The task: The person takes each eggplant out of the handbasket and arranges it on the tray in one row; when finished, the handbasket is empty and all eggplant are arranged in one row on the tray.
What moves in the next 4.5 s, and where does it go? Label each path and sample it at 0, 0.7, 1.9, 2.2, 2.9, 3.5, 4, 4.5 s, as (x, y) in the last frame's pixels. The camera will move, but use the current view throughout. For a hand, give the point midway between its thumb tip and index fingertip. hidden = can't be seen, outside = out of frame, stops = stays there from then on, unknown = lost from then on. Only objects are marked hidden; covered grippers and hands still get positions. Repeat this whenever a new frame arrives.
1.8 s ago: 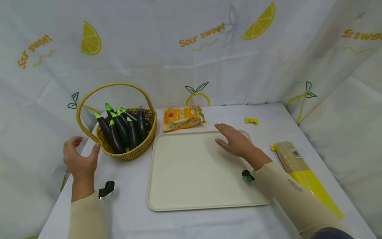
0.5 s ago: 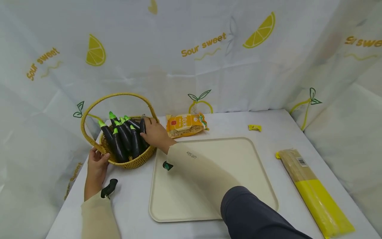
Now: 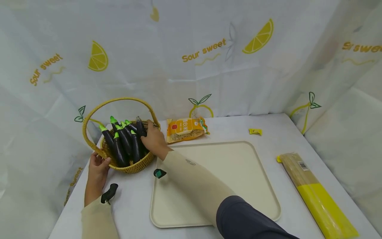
dark eggplant with grey stem: (142, 133) (144, 129) (160, 169) stops
dark eggplant with green stem: (135, 146) (135, 146) (135, 146) (135, 146) (134, 145) (167, 137) (173, 164) (170, 166)
right hand: (148, 129) (149, 125) (167, 161) (163, 149) (138, 142) (169, 130) (177, 154) (174, 155)

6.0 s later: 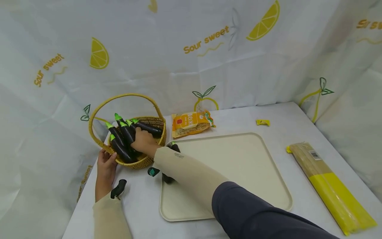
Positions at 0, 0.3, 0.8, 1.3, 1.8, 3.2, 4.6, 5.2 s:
dark eggplant with green stem: (130, 137) (129, 137) (139, 133) (179, 141) (189, 160) stops
dark eggplant with green stem: (122, 150) (122, 150) (122, 150) (122, 150) (122, 150) (122, 150) (133, 138) (170, 137)
right hand: (138, 137) (135, 138) (143, 130) (183, 140) (193, 155) (166, 136) (137, 136) (176, 138)

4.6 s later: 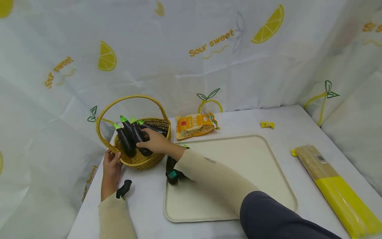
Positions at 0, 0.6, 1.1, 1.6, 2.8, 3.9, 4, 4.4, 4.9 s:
dark eggplant with green stem: (140, 137) (177, 137) (204, 152) (202, 159) (206, 161) (208, 162) (208, 162) (203, 161) (202, 162)
right hand: (143, 137) (181, 139) (205, 150) (205, 157) (209, 158) (211, 155) (210, 157) stops

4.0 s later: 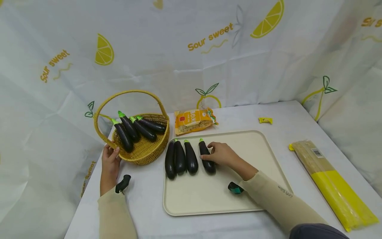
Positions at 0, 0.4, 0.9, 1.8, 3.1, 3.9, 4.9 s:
dark eggplant with green stem: (153, 125) (153, 125) (153, 125) (153, 125) (152, 121) (183, 129) (211, 148)
right hand: (209, 152) (208, 153) (209, 154) (158, 129) (156, 117) (186, 126) (217, 144)

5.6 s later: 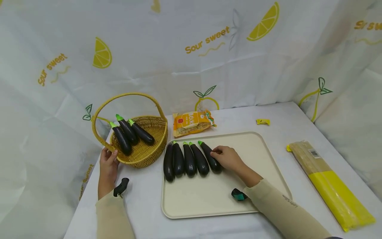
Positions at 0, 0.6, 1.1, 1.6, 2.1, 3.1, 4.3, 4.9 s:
dark eggplant with green stem: (143, 133) (143, 133) (143, 133) (143, 133) (140, 131) (143, 132) (158, 136) (193, 139)
right hand: (216, 152) (216, 154) (211, 145) (166, 133) (144, 129) (144, 129) (162, 132) (199, 135)

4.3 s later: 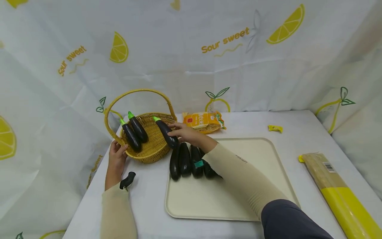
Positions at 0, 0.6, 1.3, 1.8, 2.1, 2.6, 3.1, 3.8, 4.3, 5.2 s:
dark eggplant with green stem: (167, 133) (202, 139) (230, 157) (229, 161) stops
dark eggplant with green stem: (131, 137) (131, 137) (131, 137) (131, 137) (131, 137) (131, 137) (131, 137) (134, 143) (142, 134) (198, 133)
right hand: (171, 130) (208, 137) (236, 153) (236, 156) (231, 146) (180, 131) (143, 137) (137, 141) (145, 131) (202, 131)

